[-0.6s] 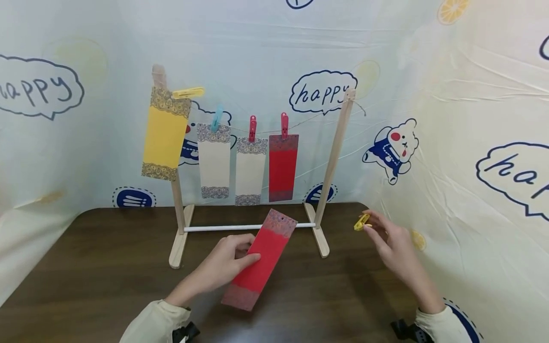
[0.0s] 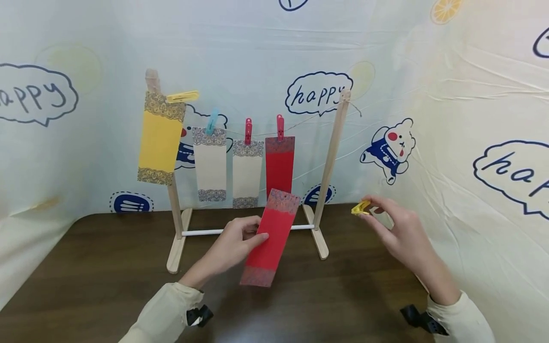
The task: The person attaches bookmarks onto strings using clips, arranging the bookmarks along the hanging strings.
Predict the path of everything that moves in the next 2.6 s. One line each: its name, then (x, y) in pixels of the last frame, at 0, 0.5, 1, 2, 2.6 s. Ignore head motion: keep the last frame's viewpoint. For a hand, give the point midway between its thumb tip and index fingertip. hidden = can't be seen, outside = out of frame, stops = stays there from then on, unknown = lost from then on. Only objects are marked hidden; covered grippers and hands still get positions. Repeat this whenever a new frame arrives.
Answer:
red bookmark with patterned ends: (270, 237) (284, 224) (299, 205) (320, 170) (323, 165)
yellow clip: (361, 207) (359, 189) (352, 172) (331, 115) (318, 106)
left hand: (263, 235) (275, 219) (289, 200) (306, 164) (310, 161)
right hand: (355, 210) (353, 192) (345, 173) (322, 109) (307, 100)

